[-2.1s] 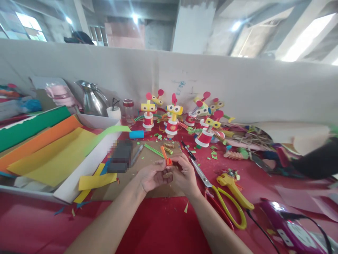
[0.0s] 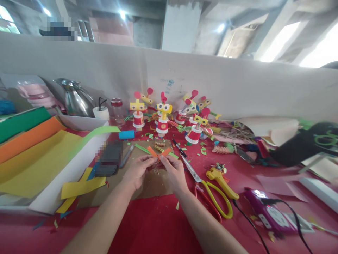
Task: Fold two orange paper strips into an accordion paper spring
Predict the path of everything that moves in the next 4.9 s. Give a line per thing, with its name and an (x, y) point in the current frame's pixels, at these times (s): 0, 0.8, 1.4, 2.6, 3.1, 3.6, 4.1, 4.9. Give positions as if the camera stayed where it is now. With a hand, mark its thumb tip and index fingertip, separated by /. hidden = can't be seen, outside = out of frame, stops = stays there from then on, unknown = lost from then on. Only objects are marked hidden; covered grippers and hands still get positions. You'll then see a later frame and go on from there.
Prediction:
orange paper strips folded together: (159, 155) (158, 153) (158, 154) (152, 155) (152, 159) (156, 155) stops
left hand: (159, 158)/(158, 158) (158, 157)/(158, 157) (160, 157)/(161, 159) (157, 160)/(154, 159) (153, 154)/(151, 156) (156, 162)/(154, 157) (156, 162)/(155, 159) (154, 156)/(154, 157)
right hand: (161, 156)/(158, 160) (160, 158)/(158, 156) (162, 157)/(161, 157) (155, 164)/(157, 161) (155, 162)/(157, 161) (159, 158)/(159, 158) (157, 161)/(157, 162) (158, 158)/(158, 161)

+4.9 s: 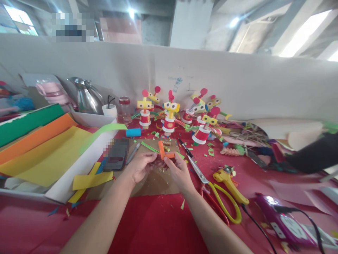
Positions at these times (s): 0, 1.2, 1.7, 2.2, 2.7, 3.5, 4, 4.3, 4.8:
left hand: (161, 154)/(160, 155) (162, 157)/(157, 156) (164, 158)/(158, 158) (164, 156)/(163, 153) (163, 154)/(162, 150) (162, 154)/(160, 153) (164, 155)/(161, 154) (168, 160)/(164, 153) (161, 155)/(160, 154)

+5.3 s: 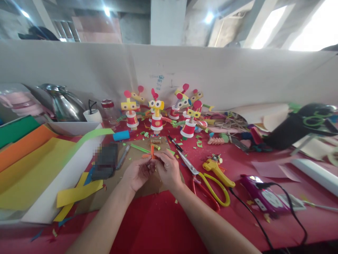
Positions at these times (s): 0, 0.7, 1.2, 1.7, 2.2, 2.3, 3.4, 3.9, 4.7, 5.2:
orange paper strips folded together: (153, 154) (150, 155) (150, 154) (153, 157) (153, 156) (153, 156) (141, 150) (152, 157) (134, 149) (148, 157)
yellow hot glue gun: (217, 171) (217, 171) (217, 171) (217, 171) (217, 171) (217, 171) (217, 171) (217, 169) (216, 164) (211, 160)
left hand: (151, 157)/(151, 156) (151, 155)/(150, 154) (152, 157)/(152, 153) (153, 159)/(150, 158) (153, 157)/(150, 157) (153, 158)/(151, 157) (143, 151)/(141, 150) (155, 160)/(155, 159) (138, 149)/(136, 151) (151, 157)/(152, 157)
right hand: (156, 159)/(151, 157) (150, 160)/(152, 158) (149, 161)/(151, 162) (152, 161)/(154, 163) (151, 161)/(153, 164) (152, 161)/(153, 164) (179, 162)/(177, 163) unknown

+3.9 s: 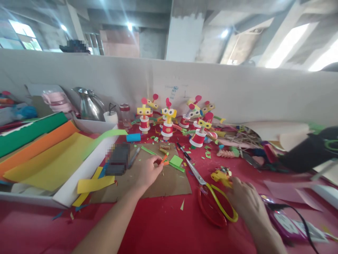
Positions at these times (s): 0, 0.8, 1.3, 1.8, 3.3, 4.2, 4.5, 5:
orange paper strips folded together: (163, 160) (147, 150) (158, 159) (157, 158) (158, 160) (161, 158) (162, 160) (161, 158)
yellow hot glue gun: (226, 180) (226, 176) (221, 171) stops
left hand: (165, 163)/(165, 163) (150, 151)/(148, 153) (162, 160)/(163, 160) (158, 158)/(158, 156) (160, 162)/(158, 161) (161, 161)/(158, 160) (161, 161)/(158, 160) (159, 158)/(156, 157)

